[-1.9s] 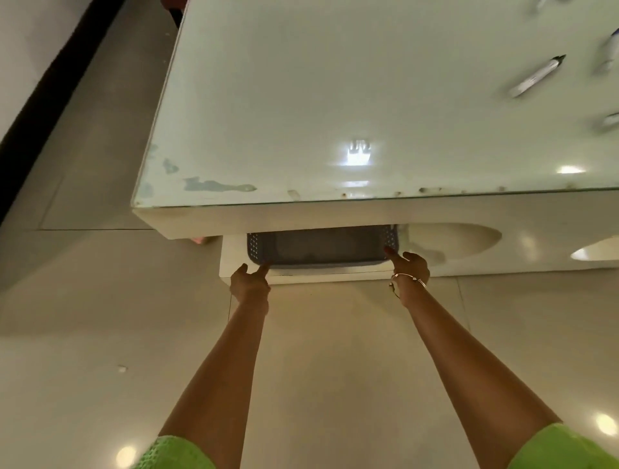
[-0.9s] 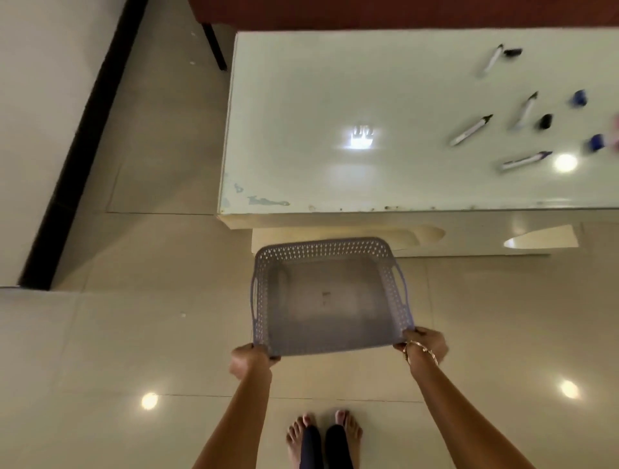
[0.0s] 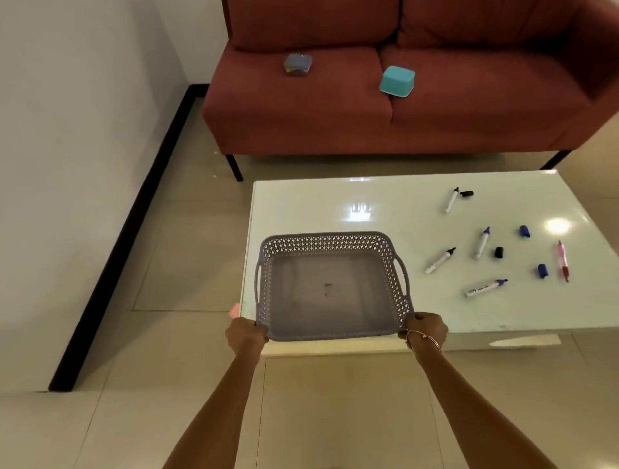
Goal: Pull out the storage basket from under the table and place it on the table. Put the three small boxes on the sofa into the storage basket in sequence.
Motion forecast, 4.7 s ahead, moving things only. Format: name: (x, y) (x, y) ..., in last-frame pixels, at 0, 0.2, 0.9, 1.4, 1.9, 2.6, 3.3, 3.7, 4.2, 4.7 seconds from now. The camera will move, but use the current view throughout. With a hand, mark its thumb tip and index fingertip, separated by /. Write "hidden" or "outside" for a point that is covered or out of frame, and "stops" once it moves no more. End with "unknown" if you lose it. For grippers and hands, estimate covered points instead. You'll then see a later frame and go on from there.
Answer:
gray plastic storage basket: (331, 286) (330, 275) (337, 267) stops
blue-gray square box: (298, 64) (298, 64) (298, 64) (298, 64) (298, 64) (298, 64) (298, 64) (298, 64) (297, 63) (317, 53)
left hand: (269, 333)/(266, 333) (271, 316)/(270, 318) (272, 300)/(256, 301) (297, 284)/(275, 253) (205, 265)/(183, 240) (129, 207)/(127, 186) (193, 36)/(189, 12) (245, 16)/outside (279, 35)/(281, 25) (304, 32)/(312, 24)
right hand: (408, 322)/(400, 324) (399, 308)/(392, 309) (392, 295)/(409, 293) (357, 274)/(377, 251) (237, 256)/(262, 230) (160, 201)/(197, 197) (209, 49)/(239, 49) (259, 23)/(285, 26) (303, 59)/(311, 66) (322, 59)/(324, 55)

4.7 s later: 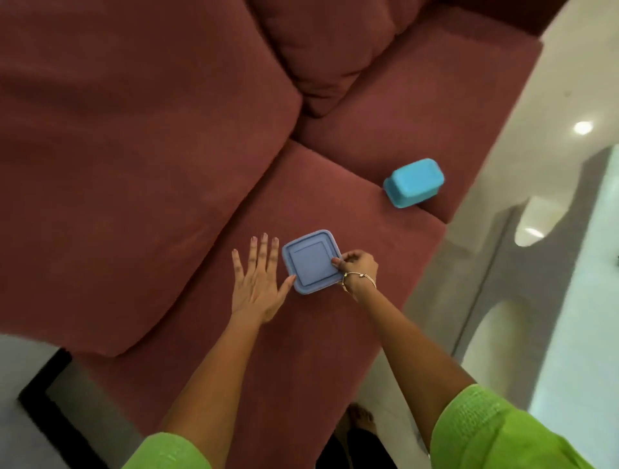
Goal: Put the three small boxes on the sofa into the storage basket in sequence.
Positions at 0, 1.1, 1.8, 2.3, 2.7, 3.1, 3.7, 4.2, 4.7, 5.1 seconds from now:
blue-gray square box: (313, 261) outside outside stops
teal box with white lid: (414, 183) (414, 183) (414, 183) (414, 183) (414, 183) (410, 185) (469, 185) outside outside outside
left hand: (293, 273)/(271, 238) outside outside outside (431, 172)/(414, 146) (401, 161)/(385, 141) (452, 166)/(437, 144) outside outside outside
right hand: (330, 263)/(340, 261) outside outside outside (453, 181)/(464, 178) (422, 173)/(438, 178) (476, 180)/(485, 186) outside outside outside

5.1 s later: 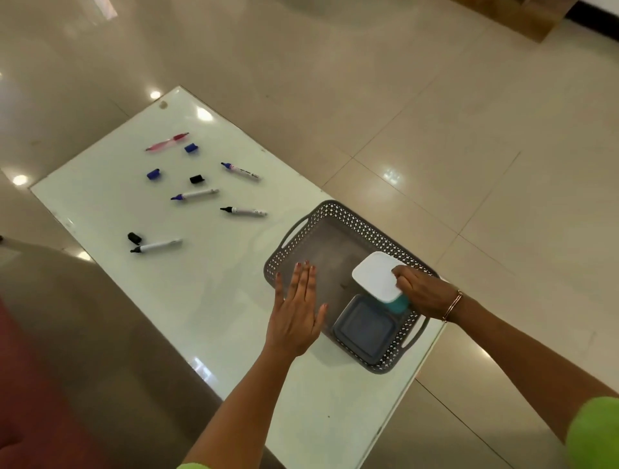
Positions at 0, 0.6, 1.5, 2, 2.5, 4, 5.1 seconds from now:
teal box with white lid: (383, 280) (389, 286) stops
small pink box: (416, 370) (416, 370) (416, 370) (416, 370) (404, 361) (329, 296) (329, 307)
left hand: (324, 302)/(310, 268) (337, 292)/(323, 258) (516, 364)/(490, 321) (457, 401)/(436, 372) (411, 375)/(399, 353) (324, 322)/(286, 311) (379, 213)/(339, 220)
right hand: (414, 303)/(401, 285) (427, 298)/(427, 302) (557, 373)/(534, 330) (453, 396)/(461, 370) (403, 370)/(412, 360) (346, 295)/(324, 279) (405, 213)/(365, 197)

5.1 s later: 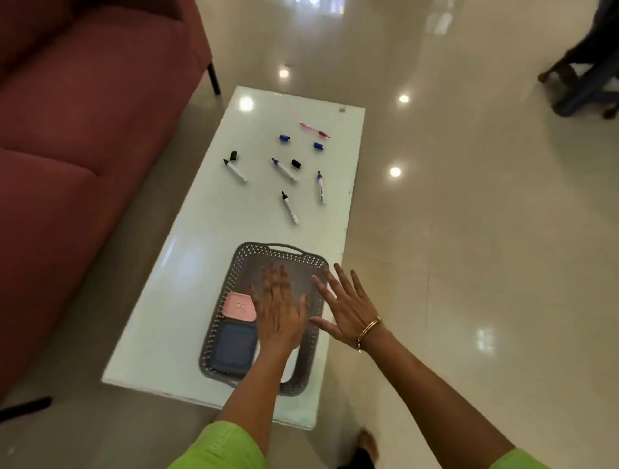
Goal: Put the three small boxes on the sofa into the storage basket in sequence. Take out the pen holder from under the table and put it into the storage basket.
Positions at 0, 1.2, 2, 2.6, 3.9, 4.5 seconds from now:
mauve compartmented pen holder: hidden hidden (345, 173) (337, 176) (323, 214) (275, 277)
left hand: (302, 294)/(278, 266) (367, 160)/(341, 165) (356, 182)/(353, 187) (333, 179)/(333, 181) (342, 224)/(344, 225) (287, 293)/(289, 300)
right hand: (310, 314)/(317, 279) (373, 157)/(360, 147) (357, 172)/(357, 174) (334, 168)/(340, 170) (337, 191)/(341, 188) (299, 255)/(298, 255)

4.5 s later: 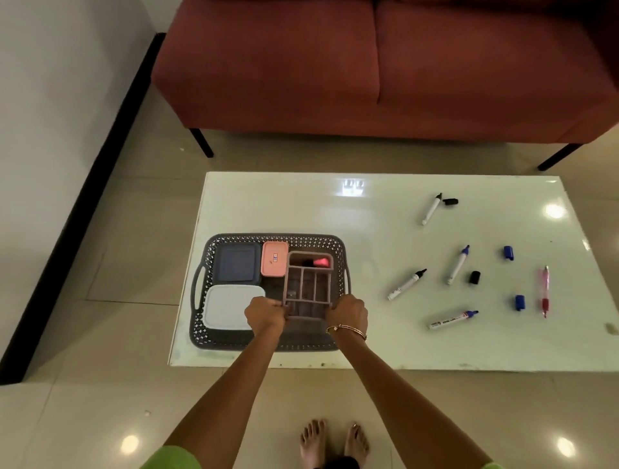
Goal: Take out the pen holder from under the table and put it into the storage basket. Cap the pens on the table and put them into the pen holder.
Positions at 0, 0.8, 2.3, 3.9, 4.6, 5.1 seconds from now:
white marker with black tip: (407, 284) (407, 284) (423, 264) (314, 263) stops
black marker cap: (474, 278) (474, 278) (441, 254) (319, 251) stops
white marker with blue tip: (458, 264) (458, 264) (458, 264) (458, 264) (461, 256) (472, 252)
blue marker cap: (508, 252) (508, 252) (508, 252) (508, 252) (508, 252) (496, 233)
left hand: (292, 303)/(285, 307) (344, 271)/(338, 262) (430, 265)/(430, 265) (402, 296)/(394, 287) (465, 262)/(452, 256) (476, 257)/(469, 256)
right hand: (338, 306)/(340, 305) (380, 282)/(382, 279) (447, 251)/(444, 246) (363, 240)/(358, 226) (504, 250)/(513, 247) (501, 233)/(503, 227)

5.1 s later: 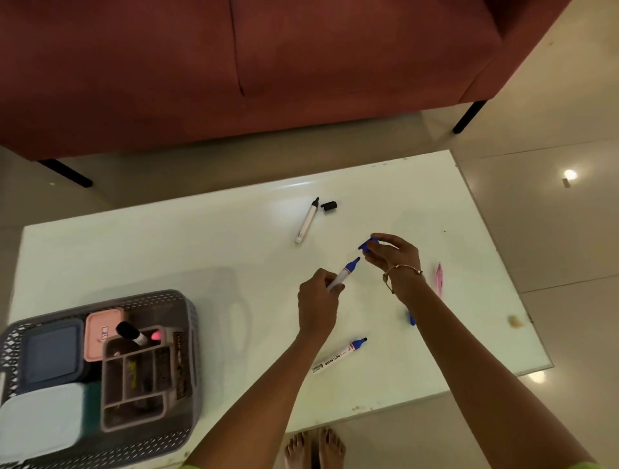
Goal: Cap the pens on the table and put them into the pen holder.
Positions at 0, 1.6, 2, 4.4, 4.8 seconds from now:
white marker with blue tip: (342, 275) (111, 345) (134, 345) stops
blue marker cap: (368, 245) (105, 340) (130, 342) stops
white marker with blue tip: (339, 356) (339, 356) (339, 356) (71, 339) (104, 349)
blue marker cap: (412, 318) (412, 318) (412, 318) (62, 313) (99, 344)
right hand: (368, 246)/(370, 238) (111, 342)/(102, 334) (310, 286)/(307, 283) (58, 330)/(66, 305) (104, 344)/(103, 333)

